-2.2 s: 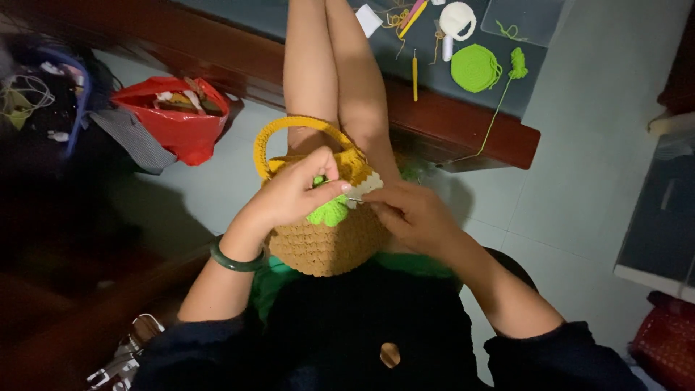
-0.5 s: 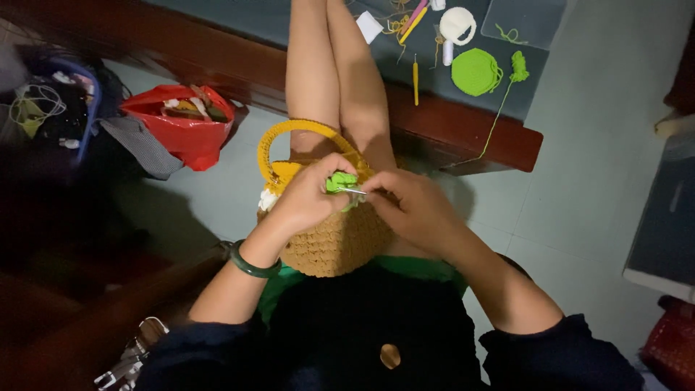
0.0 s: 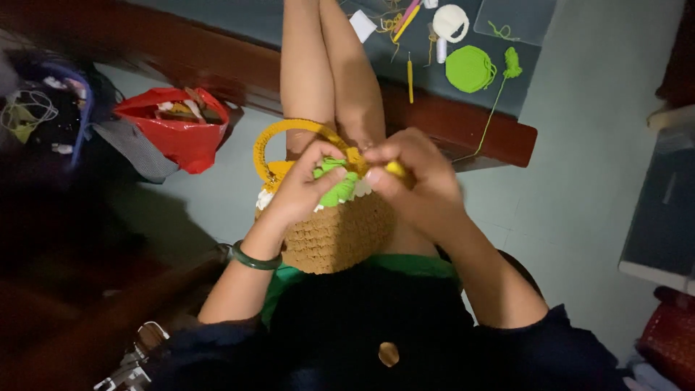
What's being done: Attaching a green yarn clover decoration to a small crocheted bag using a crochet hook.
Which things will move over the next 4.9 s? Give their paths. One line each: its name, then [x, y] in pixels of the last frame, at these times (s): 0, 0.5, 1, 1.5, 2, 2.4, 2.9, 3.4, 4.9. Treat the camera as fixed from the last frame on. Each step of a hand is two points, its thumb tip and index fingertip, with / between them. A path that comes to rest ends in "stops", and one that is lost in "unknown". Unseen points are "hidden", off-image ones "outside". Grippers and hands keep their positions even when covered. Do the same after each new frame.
green yarn clover: [336, 185] [331, 192] [327, 193] [328, 190] [326, 196] [329, 199] [330, 198] [325, 192] [333, 193]
yellow-handled crochet hook: [394, 168] [359, 173] [352, 180] [367, 172] [361, 182] [374, 176] [361, 183] [372, 171] [371, 172]
left hand: [340, 168]/[340, 154] [326, 165]/[326, 165] [319, 185]/[310, 190] [323, 194]/[309, 197] [331, 203]/[327, 184] [331, 194]/[331, 188] [329, 191]/[335, 185] [325, 184]/[326, 182] [338, 182]/[337, 181]
right hand: [368, 176]/[371, 155] [341, 175]/[340, 175] [336, 186]/[344, 188] [350, 175]/[343, 170] [343, 192]/[341, 186] [354, 183]/[347, 174] [344, 192]/[343, 189] [350, 178]/[346, 171] [348, 164]/[348, 172]

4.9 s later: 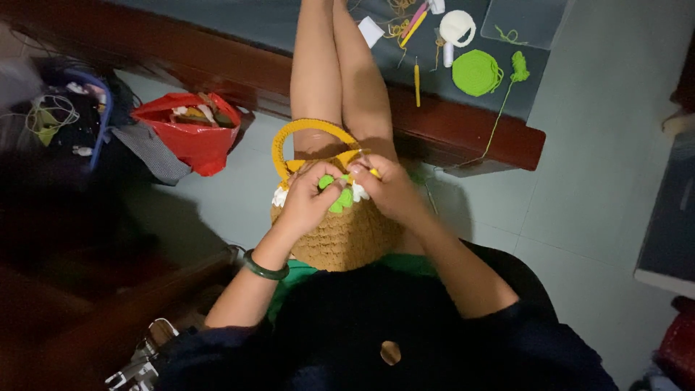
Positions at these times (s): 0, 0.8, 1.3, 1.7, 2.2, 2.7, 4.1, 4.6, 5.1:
right hand: [352, 164]/[352, 172] [359, 151]/[362, 174] [345, 176]/[346, 171] [346, 179]/[345, 180] [348, 176]/[345, 173] [353, 175]/[350, 158] [370, 157]/[369, 167] [354, 166]/[356, 169] [358, 162]/[359, 169]

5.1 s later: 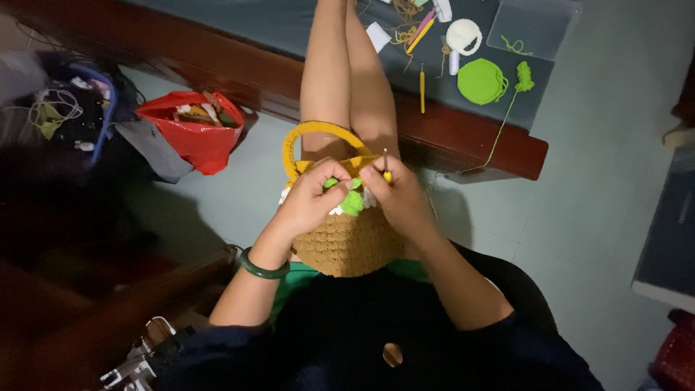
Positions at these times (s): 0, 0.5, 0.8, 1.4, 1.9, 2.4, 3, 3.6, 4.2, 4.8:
green yarn clover: [347, 195] [350, 203] [352, 204] [355, 202] [352, 200] [334, 191] [323, 181] stops
yellow-handled crochet hook: [388, 175] [389, 178] [388, 178] [389, 179] [386, 179] [373, 172] [350, 183] [343, 178] stops
left hand: [348, 187]/[347, 188] [350, 191]/[354, 192] [352, 186]/[353, 187] [358, 188]/[360, 190] [356, 185]/[356, 177] [349, 192]/[339, 176] [311, 170]/[310, 162] [310, 168]/[314, 163] [316, 173]/[316, 169] [317, 170]/[316, 166]
right hand: [365, 168]/[365, 174] [369, 176]/[370, 186] [365, 173]/[366, 185] [361, 179]/[369, 184] [361, 173]/[367, 186] [346, 162]/[348, 186] [343, 152]/[324, 160] [341, 181]/[333, 173] [336, 180]/[329, 168] [336, 180]/[328, 169]

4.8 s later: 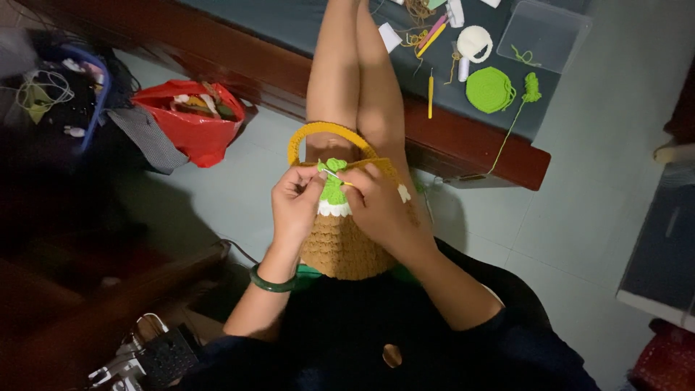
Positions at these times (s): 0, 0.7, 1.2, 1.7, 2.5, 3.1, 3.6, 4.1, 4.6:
brown and yellow crocheted bag: [345, 223] [344, 222] [343, 222] [344, 223] [347, 222] [356, 222] stops
green yarn clover: [332, 182] [332, 182] [333, 180] [335, 181] [337, 181] [338, 179] [340, 177] [352, 176] [370, 149]
yellow-handled crochet hook: [347, 185] [339, 181] [336, 178] [337, 179] [339, 176] [386, 164] [383, 180] [382, 166] [394, 152]
left hand: [325, 174]/[325, 170] [322, 175]/[320, 175] [325, 177]/[324, 176] [325, 174]/[326, 174] [326, 172]/[331, 170] [318, 172]/[320, 174] [336, 181]/[319, 152] [349, 173]/[345, 146] [354, 167]/[353, 127]
right hand: [343, 185]/[336, 174] [342, 186]/[336, 176] [343, 188]/[337, 181] [343, 188]/[337, 181] [348, 180]/[338, 168] [361, 167]/[365, 152] [371, 190]/[368, 157] [360, 172]/[359, 158] [379, 135]/[376, 122]

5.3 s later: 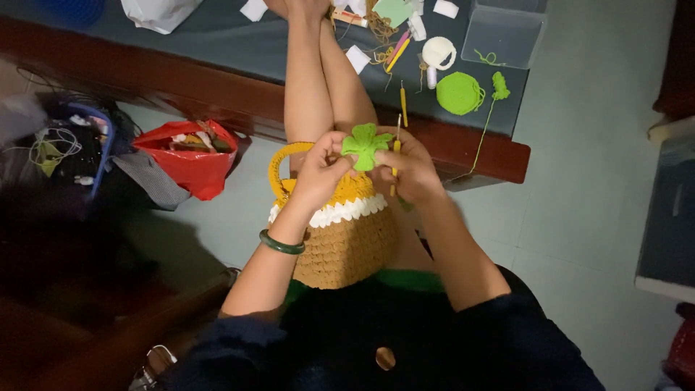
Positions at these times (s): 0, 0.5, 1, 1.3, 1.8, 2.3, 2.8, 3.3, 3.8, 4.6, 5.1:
green yarn clover: [365, 146] [366, 163] [361, 170] [357, 180] [357, 177] [354, 176] [358, 186] [354, 192] [341, 166] [347, 171] [359, 179]
yellow-handled crochet hook: [395, 161] [393, 155] [393, 152] [380, 171] [391, 161] [391, 172] [390, 171] [363, 148] [384, 169] [398, 164] [402, 180]
left hand: [356, 157]/[354, 140] [362, 180]/[359, 148] [354, 175]/[353, 152] [347, 160]/[353, 157] [354, 183]/[353, 168] [349, 174]/[350, 166] [348, 184]/[355, 162] [353, 199]/[356, 170] [343, 170]/[336, 150] [347, 169]/[348, 152] [354, 184]/[357, 163]
right hand: [375, 152]/[378, 132] [369, 166]/[373, 147] [377, 153]/[380, 159] [354, 179]/[359, 162] [374, 159]/[376, 156] [366, 170]/[372, 170] [367, 158]/[366, 158] [334, 155]/[337, 139] [356, 168]/[363, 170] [386, 152]/[373, 162] [381, 185]/[375, 180]

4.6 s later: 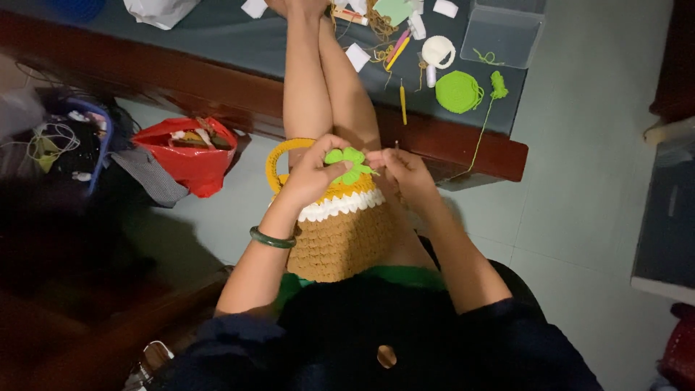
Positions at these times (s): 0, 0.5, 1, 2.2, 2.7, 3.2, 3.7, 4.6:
brown and yellow crocheted bag: [340, 223] [340, 223] [336, 219] [325, 218] [333, 206] [349, 202] [356, 192] [327, 81]
green yarn clover: [347, 164] [359, 172] [360, 168] [293, 156] [261, 190] [265, 198] [357, 219] [332, 121]
yellow-handled crochet hook: [397, 157] [402, 173] [393, 157] [403, 229] [398, 174] [420, 188] [426, 181] hidden
left hand: [347, 162]/[348, 145] [354, 176]/[358, 156] [342, 167]/[351, 137] [302, 164]/[288, 153] [246, 191]/[249, 195] [241, 205]/[248, 215] [362, 256]/[364, 251] [319, 28]/[288, 51]
right hand: [385, 145]/[373, 155] [381, 178]/[375, 174] [366, 164]/[372, 162] [368, 237]/[384, 238] [373, 186]/[378, 176] [377, 182]/[403, 161] [394, 179]/[398, 171] [358, 117]/[403, 88]

